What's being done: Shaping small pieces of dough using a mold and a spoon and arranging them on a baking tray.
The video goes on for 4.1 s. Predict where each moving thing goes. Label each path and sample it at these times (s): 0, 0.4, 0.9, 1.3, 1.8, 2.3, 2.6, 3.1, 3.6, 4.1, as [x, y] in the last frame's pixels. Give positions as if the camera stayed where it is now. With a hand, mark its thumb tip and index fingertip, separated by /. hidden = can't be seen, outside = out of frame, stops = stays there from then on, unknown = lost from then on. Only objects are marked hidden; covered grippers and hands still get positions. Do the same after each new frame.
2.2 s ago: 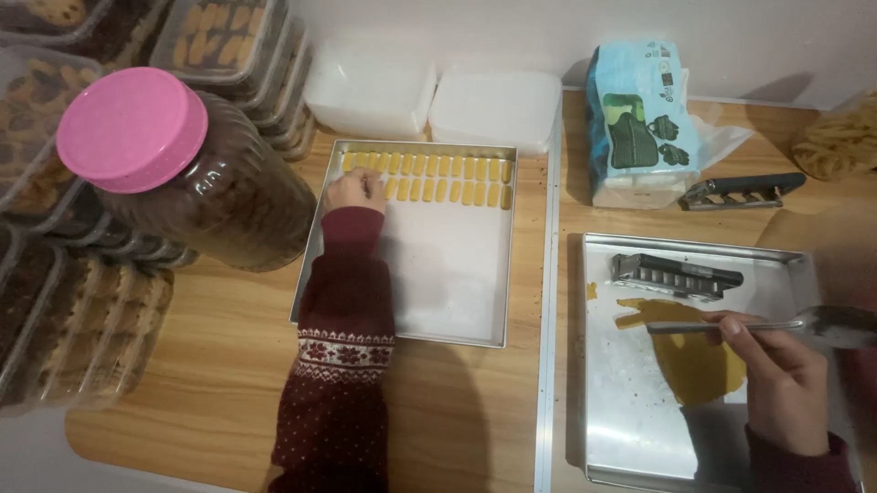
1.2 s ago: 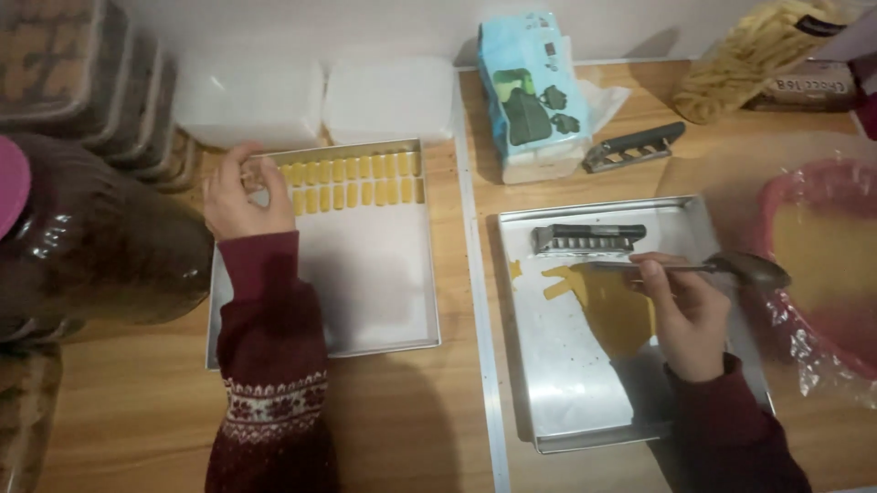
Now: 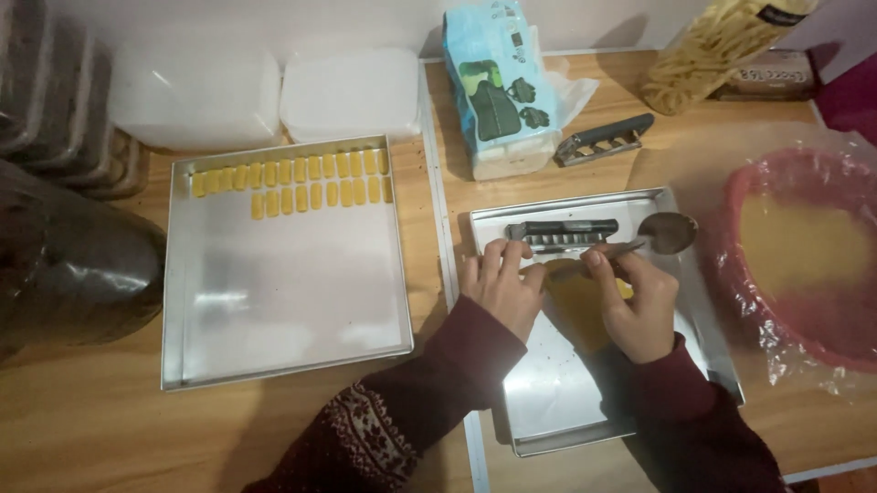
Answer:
metal spoon: [623, 249] [613, 253] [608, 254] [606, 256] [600, 258] [618, 247] [620, 245] [619, 244] [617, 245] [611, 245]
right hand: [593, 255]/[587, 259] [585, 261]/[578, 259] [585, 261]/[578, 257] [583, 261]/[578, 258] [576, 265]/[572, 259] [587, 258]/[586, 265] [588, 251]/[585, 256] [583, 251]/[579, 259] [577, 255]/[573, 260] [567, 255]/[563, 263]

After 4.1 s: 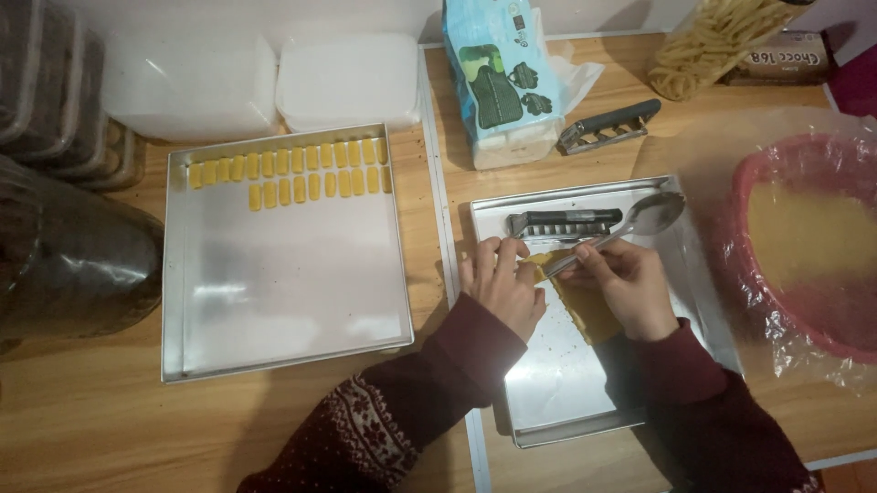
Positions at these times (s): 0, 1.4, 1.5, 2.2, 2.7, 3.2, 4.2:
metal spoon: [614, 236] [617, 239] [616, 239] [611, 253] [612, 248] [626, 235] [627, 236]
small yellow dough strip: [540, 275] [536, 284] [536, 285] [528, 296] [532, 292] [554, 280] [557, 284]
right hand: [568, 246]/[565, 254] [578, 249]/[565, 256] [576, 252]/[563, 259] [572, 279]/[558, 270] [575, 269]/[566, 262] [599, 249]/[588, 250] [599, 250]/[590, 255]

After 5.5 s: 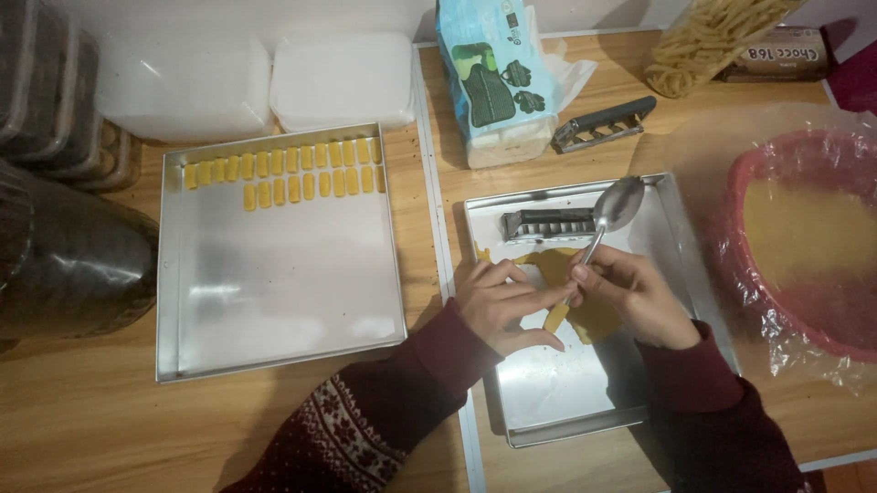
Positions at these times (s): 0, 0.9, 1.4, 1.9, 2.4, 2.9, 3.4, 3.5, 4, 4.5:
metal spoon: [596, 241] [582, 247] [585, 246] [614, 248] [615, 253] [613, 254] [613, 256] [614, 255] [611, 256] [599, 247]
small yellow dough strip: [555, 318] [554, 334] [554, 331] [533, 287] [530, 290] [530, 292] [528, 293] [527, 292] [528, 295] [541, 318]
left hand: [563, 347]/[572, 294] [565, 369]/[578, 320] [563, 373]/[575, 313] [542, 297]/[544, 273] [541, 293]/[541, 276] [543, 296]/[544, 278] [543, 295]/[543, 279] [543, 294]/[543, 275] [545, 294]/[544, 280] [562, 337]/[560, 310]
right hand: [574, 271]/[562, 283] [565, 282]/[558, 300] [568, 278]/[558, 293] [578, 265]/[567, 263] [575, 276]/[568, 267] [577, 274]/[568, 266] [575, 278]/[564, 271] [573, 277]/[564, 270] [571, 279]/[563, 272] [570, 279]/[559, 280]

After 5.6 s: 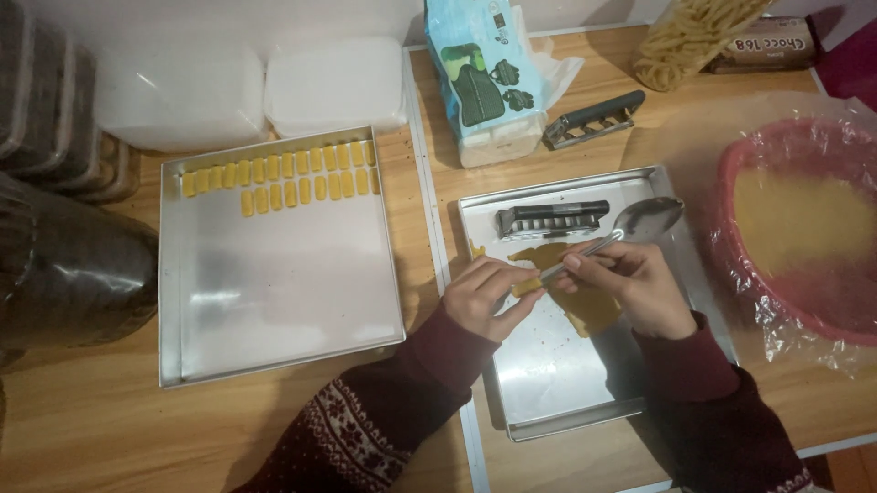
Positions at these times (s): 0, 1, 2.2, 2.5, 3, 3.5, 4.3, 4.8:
metal spoon: [606, 242] [612, 237] [635, 224] [629, 225] [626, 228] [623, 229] stops
small yellow dough strip: [526, 286] [525, 284] [397, 198] [218, 153] [217, 181] [232, 203] [244, 198] [244, 197]
left hand: [538, 290]/[541, 272] [538, 291]/[537, 273] [396, 205]/[393, 184] [224, 158]/[216, 149] [220, 187]/[215, 178] [226, 201]/[225, 194] [241, 216]/[237, 198] [244, 208]/[237, 193]
right hand: [566, 262]/[559, 257] [574, 256]/[568, 252] [600, 237]/[597, 236] stops

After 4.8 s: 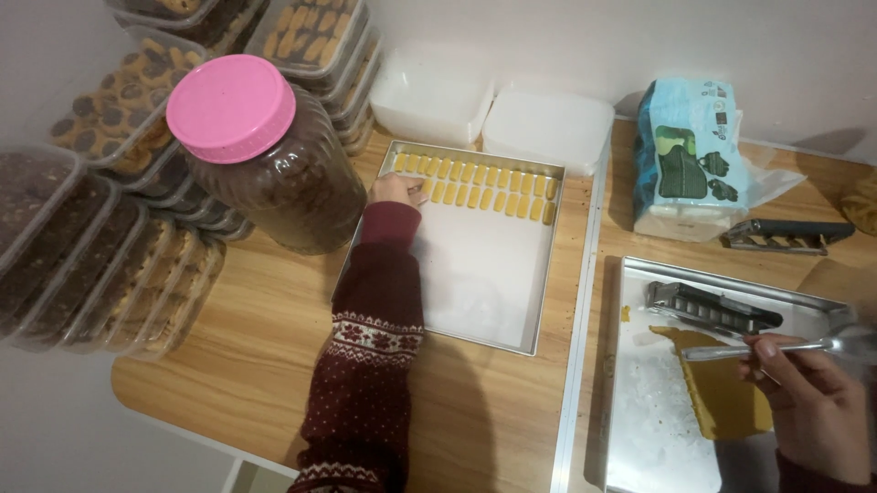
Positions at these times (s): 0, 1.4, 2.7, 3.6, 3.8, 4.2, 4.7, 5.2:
metal spoon: [787, 348] [807, 350] [792, 344] [788, 349] [790, 348] [791, 349] [797, 353] [800, 357]
white tissue sheet: [776, 183] [874, 79] [584, 201] [578, 234] [578, 246] [581, 306] [561, 425] outside
left hand: [423, 197]/[421, 184] [837, 68]/outside [595, 241]/[615, 216] [593, 261]/[594, 236] [591, 281]/[593, 254] [583, 346]/[595, 308] [561, 474]/[588, 426] outside

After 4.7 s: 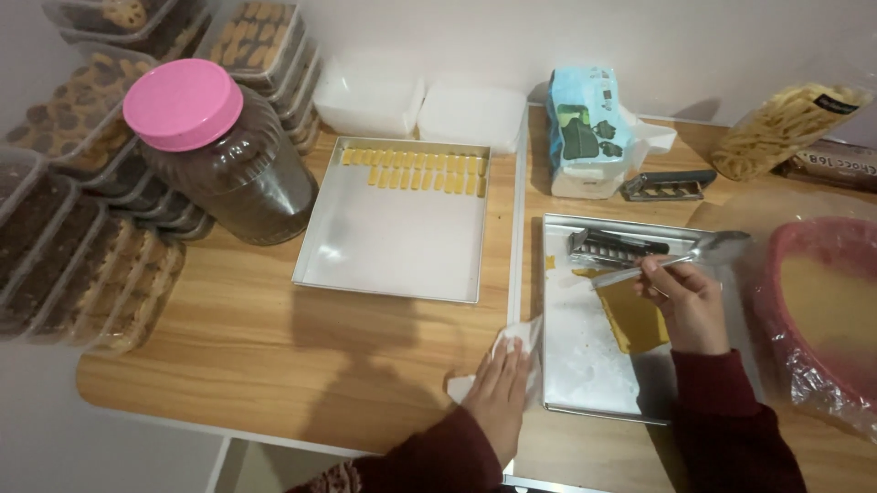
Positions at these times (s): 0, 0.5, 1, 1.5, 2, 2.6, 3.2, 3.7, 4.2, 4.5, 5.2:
white tissue sheet: [504, 356] [500, 415] [396, 353] [173, 311] [145, 282] [222, 334] [182, 348] [103, 406] [349, 308] [542, 187] [499, 188]
left hand: [509, 399]/[526, 352] [504, 427]/[531, 417] [393, 390]/[403, 347] [179, 339]/[187, 300] [141, 320]/[141, 300] [197, 359]/[212, 345] [185, 364]/[199, 323] [106, 409]/[111, 359] [305, 300]/[331, 276] [534, 185]/[545, 183] [504, 209]/[500, 201]
right hand: [646, 264]/[640, 266] [649, 267]/[644, 266] [652, 267]/[651, 269] [653, 270]/[650, 270] [654, 269]/[651, 269] [653, 266]/[650, 269] [659, 266]/[659, 266] [654, 266]/[649, 265] [650, 264]/[645, 264] [651, 263]/[645, 262] [647, 261]/[645, 257]

